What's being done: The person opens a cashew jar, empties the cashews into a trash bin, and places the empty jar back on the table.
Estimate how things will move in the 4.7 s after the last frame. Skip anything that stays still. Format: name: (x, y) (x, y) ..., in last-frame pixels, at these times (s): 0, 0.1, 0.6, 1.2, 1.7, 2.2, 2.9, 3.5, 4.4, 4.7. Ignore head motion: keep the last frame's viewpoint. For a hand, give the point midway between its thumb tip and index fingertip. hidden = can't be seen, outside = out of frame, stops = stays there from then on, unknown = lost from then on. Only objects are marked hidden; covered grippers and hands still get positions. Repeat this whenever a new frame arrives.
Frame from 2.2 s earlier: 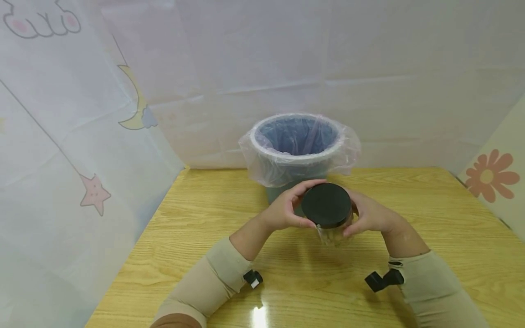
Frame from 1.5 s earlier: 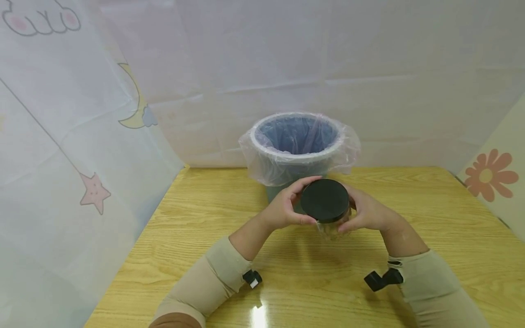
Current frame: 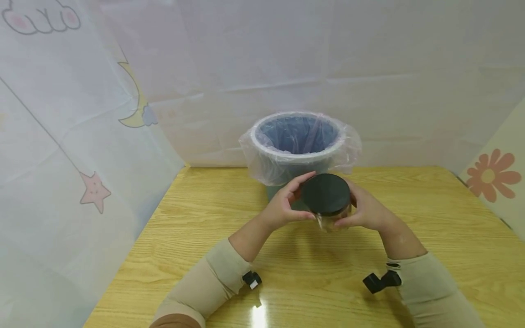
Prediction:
clear cashew jar: (331, 215) (331, 217) (330, 223) (331, 227) (330, 227) (330, 220) (329, 214) (329, 214) (330, 224) (328, 227)

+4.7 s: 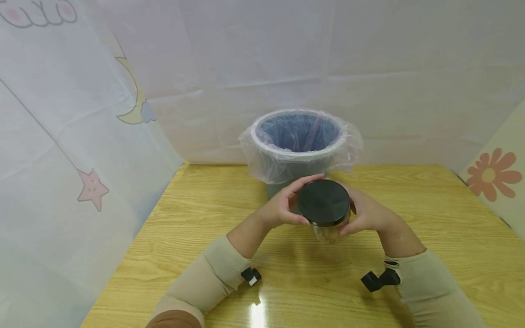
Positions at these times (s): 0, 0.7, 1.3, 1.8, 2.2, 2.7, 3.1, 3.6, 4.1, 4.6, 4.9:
clear cashew jar: (329, 226) (329, 219) (328, 213) (328, 211) (327, 212) (328, 208) (332, 203) (336, 197) (342, 194) (351, 191) (354, 190)
black round jar lid: (324, 202) (322, 196) (320, 190) (320, 189) (320, 190) (315, 186) (308, 185) (293, 190) (288, 193) (289, 200) (289, 202)
left hand: (321, 197) (323, 193) (321, 189) (320, 188) (319, 188) (315, 185) (308, 184) (294, 189) (288, 192) (291, 199) (293, 201)
right hand: (335, 209) (333, 205) (332, 199) (331, 198) (330, 199) (331, 200) (335, 198) (341, 194) (350, 192) (356, 189) (360, 188)

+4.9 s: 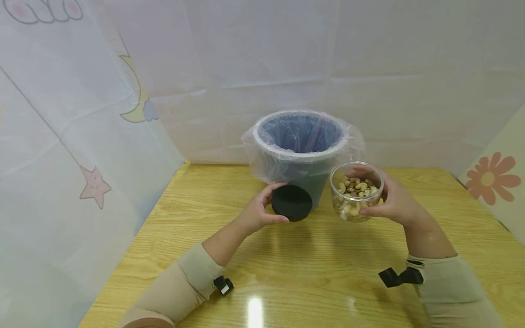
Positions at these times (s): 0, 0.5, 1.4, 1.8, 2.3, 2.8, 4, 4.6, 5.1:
clear cashew jar: (356, 191) (361, 191) (366, 187) stops
black round jar lid: (291, 202) (290, 209) (294, 232) (292, 237) (293, 240) (293, 244) stops
left hand: (295, 201) (292, 210) (299, 231) (298, 235) (298, 238) (297, 243) (296, 242) (302, 226) (301, 207)

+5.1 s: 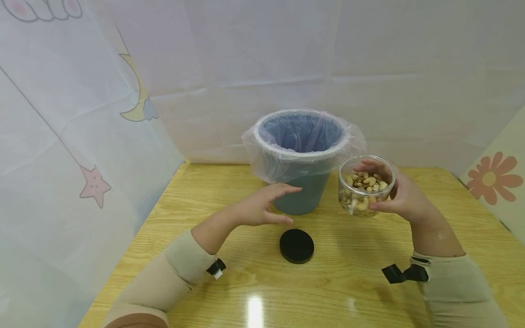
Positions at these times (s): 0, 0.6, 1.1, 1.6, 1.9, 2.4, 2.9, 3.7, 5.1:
clear cashew jar: (366, 186) (367, 185) (368, 186) (369, 185) (369, 185) (369, 185) (370, 180) (379, 148) (369, 110)
left hand: (302, 206) (293, 175) (283, 156) (287, 151) (288, 154) stops
right hand: (371, 184) (372, 184) (373, 184) (373, 183) (373, 184) (373, 184) (376, 176) (385, 141) (375, 107)

